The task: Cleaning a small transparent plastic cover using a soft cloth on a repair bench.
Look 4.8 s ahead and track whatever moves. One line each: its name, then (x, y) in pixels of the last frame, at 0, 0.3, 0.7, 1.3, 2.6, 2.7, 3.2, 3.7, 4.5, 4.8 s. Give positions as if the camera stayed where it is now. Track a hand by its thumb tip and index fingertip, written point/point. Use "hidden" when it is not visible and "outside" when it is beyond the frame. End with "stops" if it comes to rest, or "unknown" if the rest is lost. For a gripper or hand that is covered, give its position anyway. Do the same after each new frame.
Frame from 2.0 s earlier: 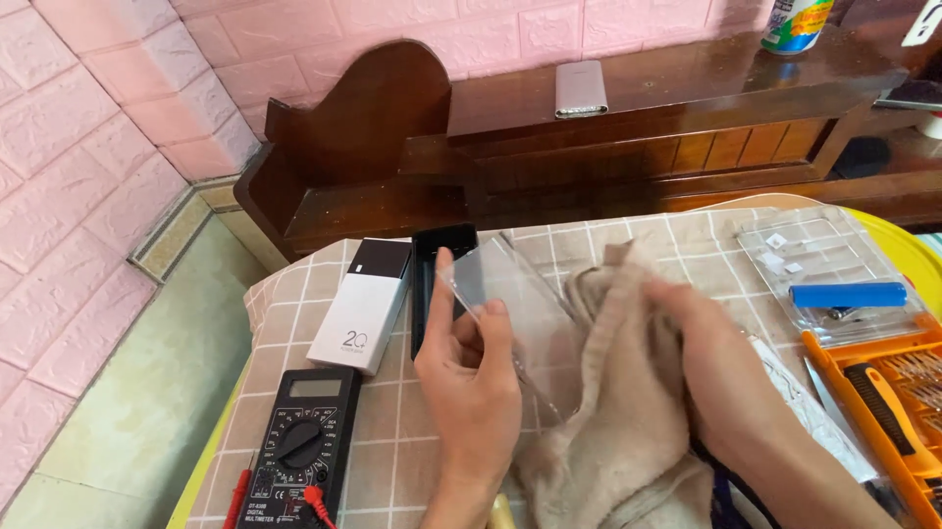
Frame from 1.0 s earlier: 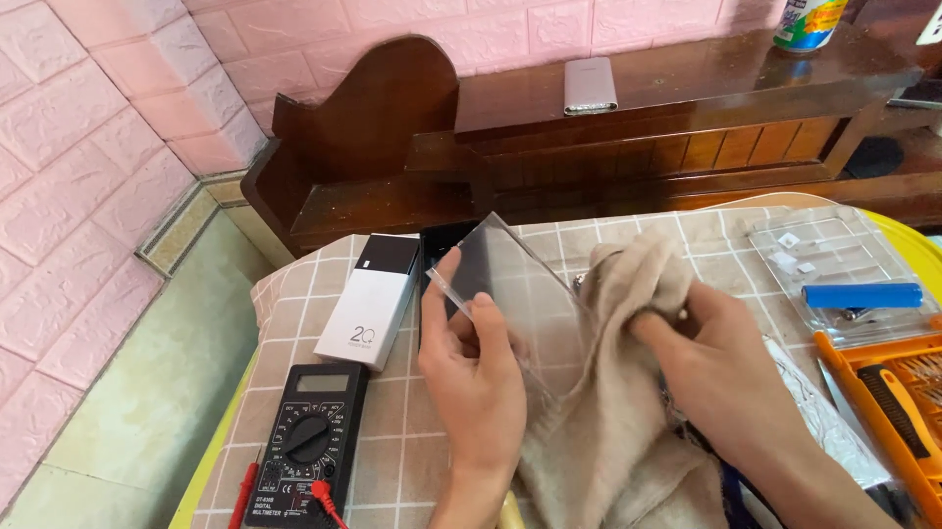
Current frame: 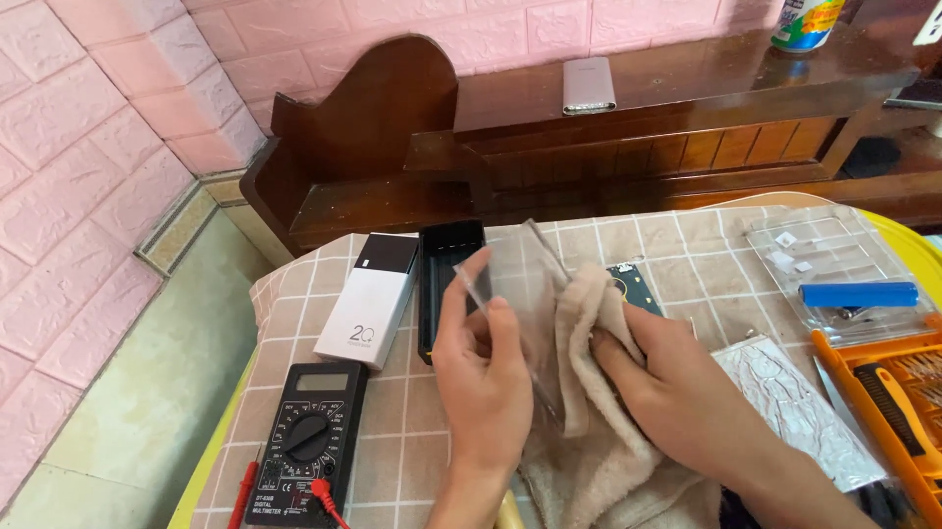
transparent plastic cover: (533, 320) (534, 305) (547, 311) (537, 303) (567, 309) (570, 309) (559, 312) (547, 322) (585, 308) (570, 318)
left hand: (496, 300)/(496, 254) (494, 297)/(493, 258) (516, 298)/(518, 260) (506, 296)/(503, 258) (540, 301)/(559, 299) (545, 302)/(562, 297) (523, 303)/(555, 296) (498, 298)/(539, 286) (546, 306)/(579, 310) (529, 307)/(566, 314)
right hand: (596, 335)/(605, 371) (572, 355)/(561, 337) (572, 391)/(554, 368) (565, 347)/(561, 313) (565, 377)/(556, 367) (565, 380)/(559, 364) (577, 324)/(593, 378) (559, 427)/(537, 379) (568, 338)/(557, 345) (560, 420)/(561, 401)

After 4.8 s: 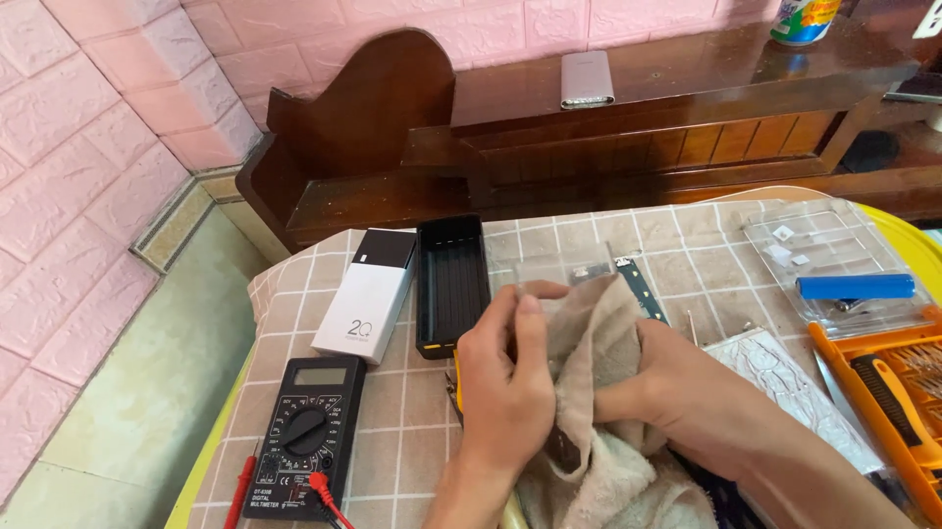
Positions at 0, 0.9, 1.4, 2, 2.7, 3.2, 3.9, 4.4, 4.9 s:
transparent plastic cover: (570, 312) (558, 309) (538, 316) (533, 319) (552, 321) (530, 316) (548, 324) (568, 322) (567, 325)
left hand: (529, 301)/(565, 308) (511, 294)/(550, 327) (481, 286)/(531, 310) (474, 282)/(516, 332) (511, 288)/(544, 342) (471, 287)/(516, 332) (498, 290)/(525, 347) (529, 295)/(533, 354) (532, 300)/(565, 307)
right hand: (559, 414)/(561, 395) (558, 367)/(561, 367) (558, 415)/(539, 383) (568, 336)/(571, 387) (590, 315)/(586, 370) (548, 384)/(560, 371) (591, 315)/(629, 378) (556, 367)/(555, 355) (578, 318)/(581, 366)

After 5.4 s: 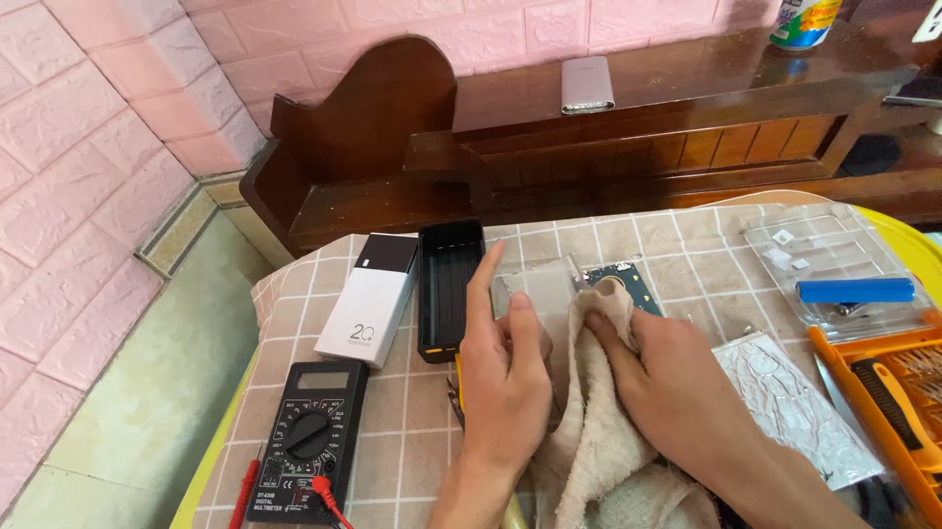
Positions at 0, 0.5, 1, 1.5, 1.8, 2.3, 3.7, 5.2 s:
transparent plastic cover: (549, 335) (581, 333) (572, 338) (537, 339) (528, 333) (513, 335) (572, 363) (502, 297)
beige cloth: (601, 419) (614, 413) (599, 422) (592, 424) (593, 424) (602, 430) (598, 408) (585, 400)
left hand: (518, 302)/(506, 246) (550, 303)/(568, 267) (543, 302)/(554, 268) (494, 289)/(500, 268) (476, 291)/(481, 268) (452, 292)/(465, 244) (540, 322)/(574, 270) (516, 313)/(526, 297)
right hand: (588, 316)/(628, 381) (563, 357)/(559, 342) (586, 320)/(592, 361) (577, 336)/(587, 376) (584, 350)/(584, 379) (569, 350)/(604, 393) (596, 301)/(578, 330) (576, 327)/(576, 328)

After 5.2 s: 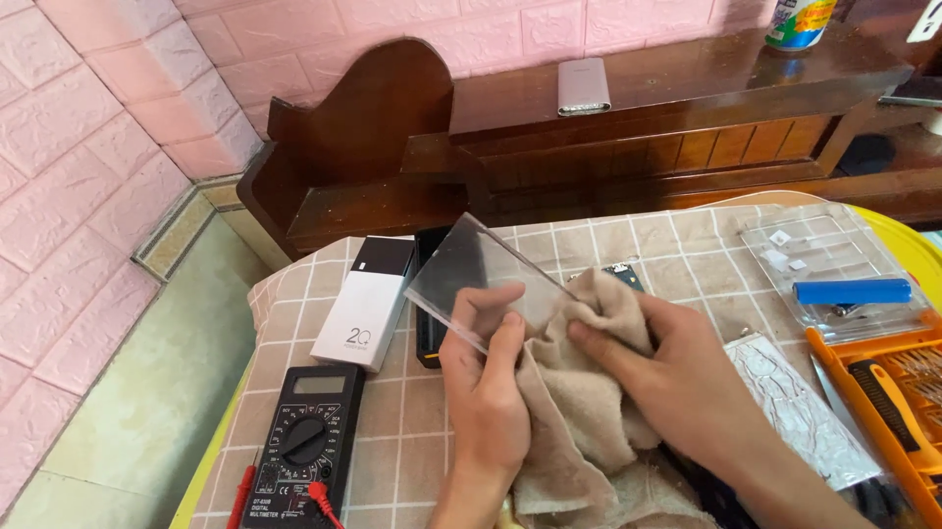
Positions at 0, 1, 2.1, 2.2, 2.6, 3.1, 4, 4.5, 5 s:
transparent plastic cover: (497, 301) (549, 283) (579, 307) (578, 307) (573, 310) (580, 296) (516, 329) (541, 335) (514, 327)
beige cloth: (581, 404) (589, 422) (605, 386) (608, 387) (618, 384) (595, 406) (587, 417) (592, 414) (585, 420)
left hand: (512, 317)/(522, 301) (547, 325)/(512, 238) (543, 340)/(563, 308) (543, 342)/(566, 312) (539, 340)/(569, 307) (537, 323)/(562, 295) (469, 304)/(485, 263) (508, 307)/(550, 313) (466, 305)/(512, 301)
right hand: (572, 331)/(572, 331) (587, 321)/(590, 345) (617, 286)/(619, 280) (625, 282)/(622, 284) (658, 257)/(636, 285) (588, 315)/(572, 311) (553, 368)/(557, 371) (568, 336)/(577, 370) (560, 424)/(539, 388)

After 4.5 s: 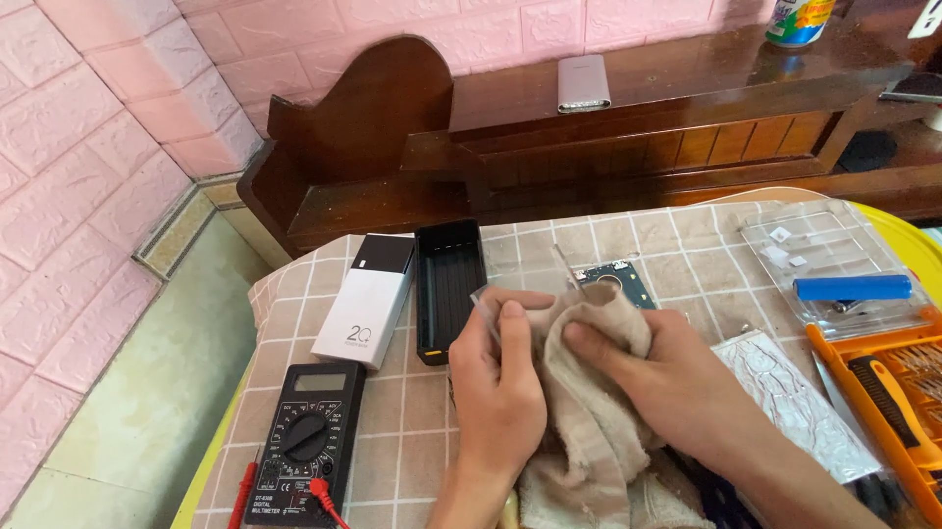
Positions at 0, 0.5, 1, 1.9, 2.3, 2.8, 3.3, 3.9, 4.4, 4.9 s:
transparent plastic cover: (540, 332) (514, 324) (553, 333) (566, 337) (534, 332) (516, 308) (540, 311) (549, 306) (532, 294) (545, 298)
beige cloth: (592, 411) (585, 417) (599, 407) (603, 403) (592, 412) (600, 397) (606, 399) (611, 412) stops
left hand: (507, 304)/(550, 311) (466, 302)/(511, 298) (527, 305)/(554, 341) (549, 316)/(556, 263) (492, 303)/(498, 277) (468, 300)/(449, 270) (533, 305)/(534, 290) (533, 306)/(532, 298) (516, 297)/(510, 290) (527, 298)/(525, 310)
right hand: (568, 333)/(577, 367) (559, 421)/(538, 386) (572, 327)/(584, 334) (617, 283)/(608, 345) (585, 308)/(578, 359) (587, 317)/(583, 324) (588, 309)/(579, 310) (573, 341)/(566, 329) (572, 346)/(553, 329) (581, 342)/(559, 325)

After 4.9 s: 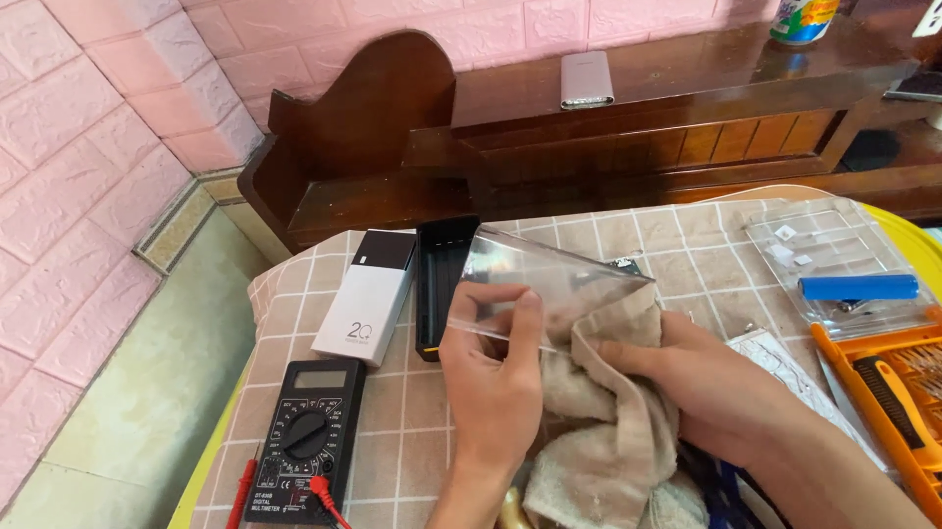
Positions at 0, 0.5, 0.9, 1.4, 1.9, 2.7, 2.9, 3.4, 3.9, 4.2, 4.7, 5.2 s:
transparent plastic cover: (548, 297) (566, 308) (574, 312) (578, 309) (567, 303) (580, 314) (575, 312) (576, 311) (541, 295) (547, 298) (526, 291) (526, 295)
left hand: (529, 297)/(527, 308) (547, 308)/(539, 312) (558, 305)/(550, 314) (566, 308)/(566, 324) (542, 300)/(543, 326) (560, 310)/(560, 330) (552, 307)/(552, 332) (551, 304)/(551, 338) (511, 295)/(517, 328) (520, 298)/(528, 323) (490, 292)/(492, 341) (506, 290)/(507, 324)
right hand: (583, 341)/(561, 324) (578, 358)/(553, 352) (585, 360)/(565, 347) (577, 346)/(555, 335) (581, 348)/(557, 339) (577, 365)/(557, 350) (577, 358)/(562, 350) (589, 354)/(574, 355) (581, 330)/(562, 338) (590, 330)/(572, 326) (583, 337)/(575, 328) (577, 333)/(579, 330)

